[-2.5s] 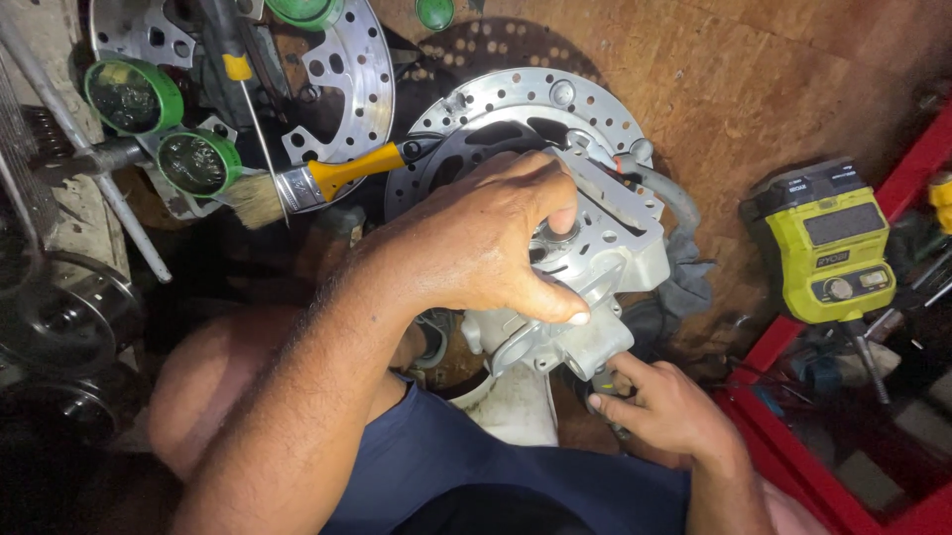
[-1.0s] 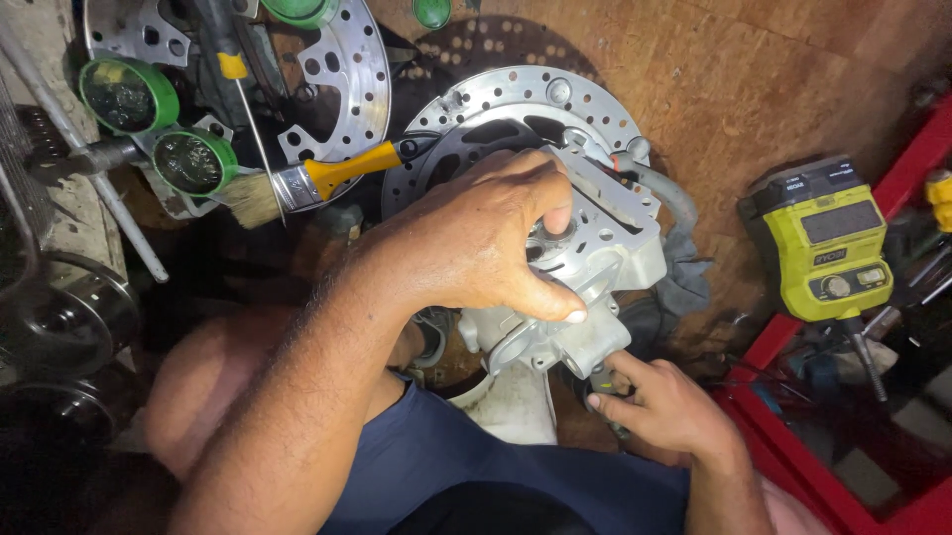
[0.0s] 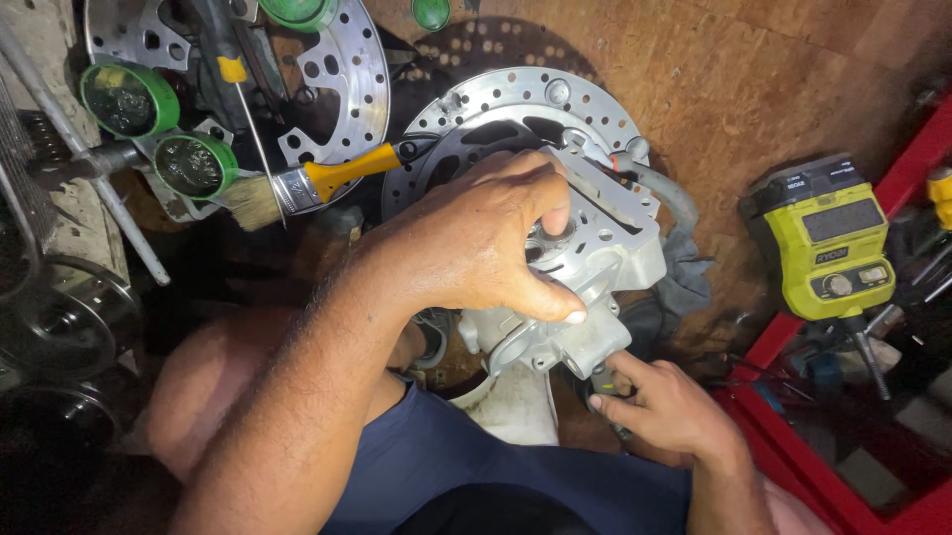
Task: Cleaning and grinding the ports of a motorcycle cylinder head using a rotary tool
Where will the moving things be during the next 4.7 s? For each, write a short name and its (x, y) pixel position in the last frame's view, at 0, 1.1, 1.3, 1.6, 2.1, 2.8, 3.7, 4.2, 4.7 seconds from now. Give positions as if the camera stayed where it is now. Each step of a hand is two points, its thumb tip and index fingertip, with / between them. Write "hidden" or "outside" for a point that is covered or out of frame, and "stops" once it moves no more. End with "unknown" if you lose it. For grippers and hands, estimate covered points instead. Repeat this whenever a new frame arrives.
grey and green rotary tool handpiece: (610, 389) (608, 390) (609, 390) (609, 392) (599, 380) (589, 367) (597, 376) stops
left hand: (567, 322)/(546, 234) (566, 321)/(547, 234) (568, 323)/(548, 231) (567, 324)/(544, 237) (564, 318)/(549, 242) (550, 294)/(536, 237) (540, 271)/(542, 220) (528, 264)/(534, 203) (546, 268)/(537, 199)
right hand: (596, 402)/(618, 392) (594, 403)/(619, 392) (594, 401)/(613, 390) (595, 404)/(615, 390) (593, 406)/(603, 389) (582, 391)/(602, 377) stops

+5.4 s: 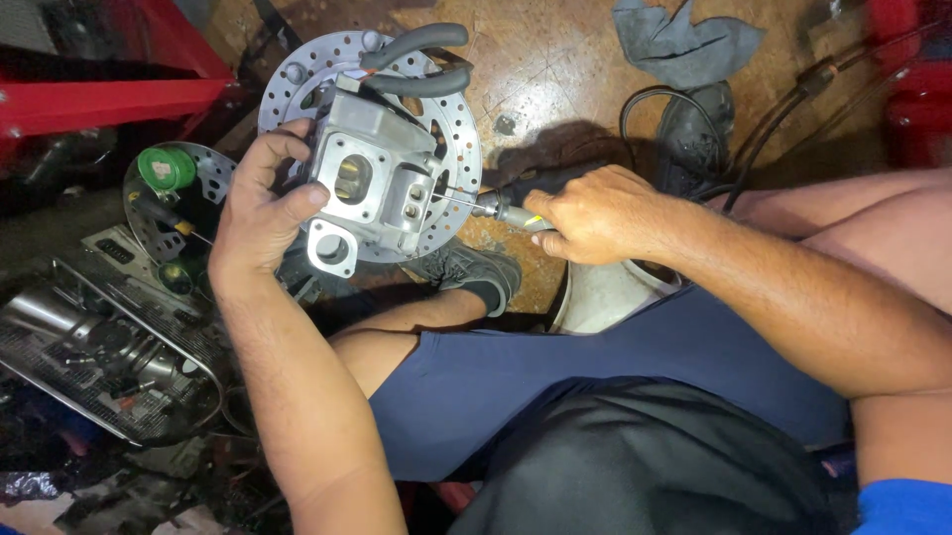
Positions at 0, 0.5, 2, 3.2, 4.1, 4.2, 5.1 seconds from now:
grey and green rotary tool handpiece: (525, 220) (528, 220) (576, 226) stops
left hand: (332, 194)/(306, 158) (332, 196)/(307, 160) (351, 216)/(318, 168) (340, 214)/(316, 169) stops
right hand: (540, 241)/(539, 212) (541, 240)/(539, 211) (570, 249)/(582, 223) (575, 245)/(591, 215) stops

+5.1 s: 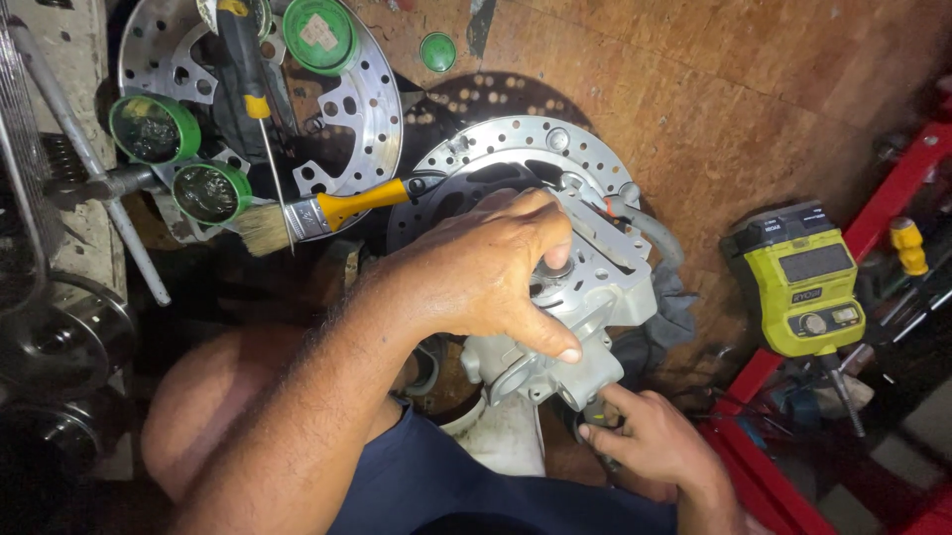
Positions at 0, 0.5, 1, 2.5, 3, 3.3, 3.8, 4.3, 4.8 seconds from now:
left hand: (566, 361)/(547, 270) (563, 360)/(545, 271) (561, 357)/(543, 273) (566, 359)/(547, 269) (561, 354)/(547, 267) (565, 356)/(545, 270) (565, 353)/(548, 266) (567, 353)/(548, 266) (563, 341)/(553, 272)

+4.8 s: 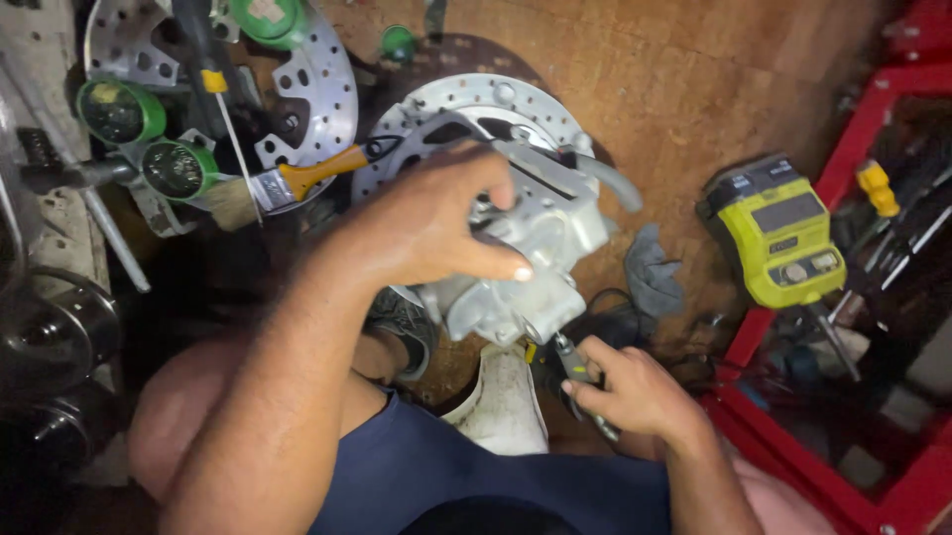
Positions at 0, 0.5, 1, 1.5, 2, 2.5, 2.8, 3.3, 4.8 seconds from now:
grey and green rotary tool handpiece: (580, 374) (564, 356) (559, 352) (538, 332) (559, 364) (561, 363) (555, 354) (560, 355) (560, 348)
left hand: (514, 276)/(498, 212) (576, 277)/(574, 237) (560, 370)/(523, 339) (525, 300)/(513, 290) (541, 320)/(529, 313) (549, 339)/(544, 324) (549, 338)/(543, 324) (552, 336)/(548, 326) (472, 287)/(448, 232)
right hand: (571, 390)/(593, 377) (564, 386)/(577, 361) (564, 386)/(564, 352) (557, 382)/(559, 353) (594, 376)/(592, 352) (798, 247)/(821, 244) (804, 241)/(823, 242) (807, 234)/(851, 229) (534, 274)/(532, 281)

